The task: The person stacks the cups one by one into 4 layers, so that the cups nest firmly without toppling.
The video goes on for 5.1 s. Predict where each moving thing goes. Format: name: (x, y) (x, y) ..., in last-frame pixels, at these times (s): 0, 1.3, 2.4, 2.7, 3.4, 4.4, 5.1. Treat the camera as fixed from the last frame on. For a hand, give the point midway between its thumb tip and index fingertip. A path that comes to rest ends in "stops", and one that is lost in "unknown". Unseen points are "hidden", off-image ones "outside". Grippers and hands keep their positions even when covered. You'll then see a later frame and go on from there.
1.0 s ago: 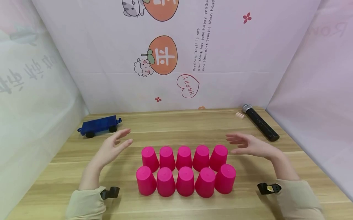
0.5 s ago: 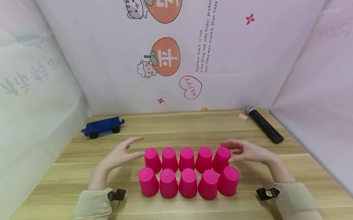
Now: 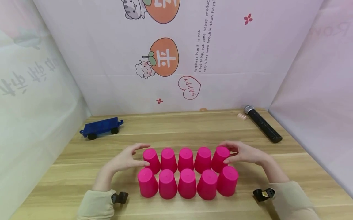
pink plastic cup: (221, 159) (222, 157) (221, 136) (215, 133) (199, 134) (193, 136) (193, 136)
right hand: (224, 155) (226, 152) (225, 130) (218, 127) (202, 129) (196, 132) (203, 131)

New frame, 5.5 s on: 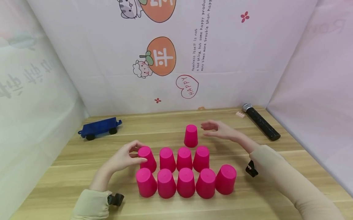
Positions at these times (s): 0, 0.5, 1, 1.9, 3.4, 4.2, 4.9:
pink plastic cup: (147, 158) (143, 155) (144, 149) (153, 140) (174, 136) stops
pink plastic cup: (201, 158) (201, 158) (201, 158) (201, 158) (201, 159) (203, 159) (211, 156)
left hand: (149, 155) (145, 149) (147, 143) (157, 134) (178, 132) (181, 132) (166, 129)
right hand: (206, 130) (214, 136) (216, 147) (207, 154) (205, 155) (207, 154) (215, 151)

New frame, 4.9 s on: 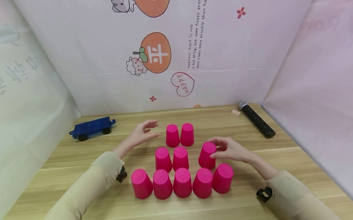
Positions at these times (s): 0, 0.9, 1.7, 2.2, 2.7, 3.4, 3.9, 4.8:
pink plastic cup: (207, 155) (216, 139) (205, 134) (202, 134) stops
pink plastic cup: (163, 159) (163, 159) (163, 159) (163, 159) (163, 159) (163, 159) (159, 159) (150, 149)
left hand: (162, 128) (146, 143) (154, 151) (158, 152) (163, 153) (166, 155) (163, 154) (152, 143)
right hand: (212, 150) (221, 132) (209, 128) (205, 129) (205, 129) (206, 129) (210, 126) (234, 139)

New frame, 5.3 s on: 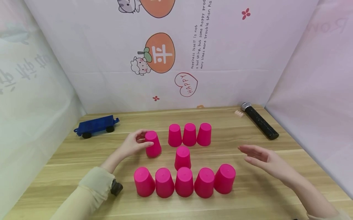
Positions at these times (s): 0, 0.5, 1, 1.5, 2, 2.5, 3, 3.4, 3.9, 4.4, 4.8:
pink plastic cup: (153, 144) (154, 140) (157, 137) (160, 137) stops
pink plastic cup: (224, 178) (224, 178) (224, 178) (224, 179) (224, 179) (224, 179) (225, 179) (229, 173) (234, 161) (228, 140) (214, 123)
left hand: (156, 137) (158, 135) (161, 132) (163, 132) (164, 132) (163, 131) (153, 131) (137, 133) (124, 138) (121, 148) (127, 157)
right hand: (246, 152) (242, 167) (234, 175) (232, 176) (229, 176) (229, 176) (229, 176) (234, 168) (238, 155) (232, 135) (218, 117)

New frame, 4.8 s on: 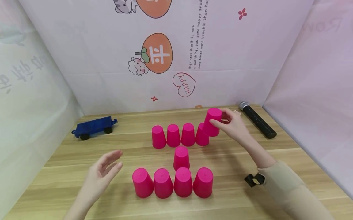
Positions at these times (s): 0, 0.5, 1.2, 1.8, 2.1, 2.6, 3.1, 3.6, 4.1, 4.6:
pink plastic cup: (212, 122) (200, 117) (197, 118) stops
pink plastic cup: (143, 183) (143, 183) (143, 182) (143, 183) (142, 184) (138, 182) (134, 160) (141, 135) (147, 125) (155, 120)
left hand: (125, 158) (137, 169) (147, 176) (147, 178) (146, 178) (141, 172) (138, 154) (144, 128) (150, 118) (158, 112)
right hand: (216, 117) (205, 113) (201, 114) (201, 113) unknown

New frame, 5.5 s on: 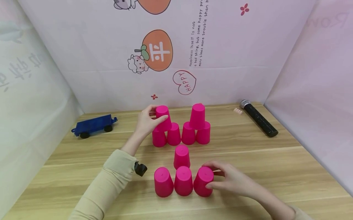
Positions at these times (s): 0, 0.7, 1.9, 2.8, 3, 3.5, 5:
pink plastic cup: (204, 182) (203, 181) (217, 169) (230, 125) (225, 114) (196, 93) (180, 114)
left hand: (167, 112) (168, 112) (148, 133) (142, 156) (147, 162) (157, 169) (167, 175)
right hand: (206, 177) (206, 176) (221, 162) (238, 118) (232, 105) (201, 84) (182, 107)

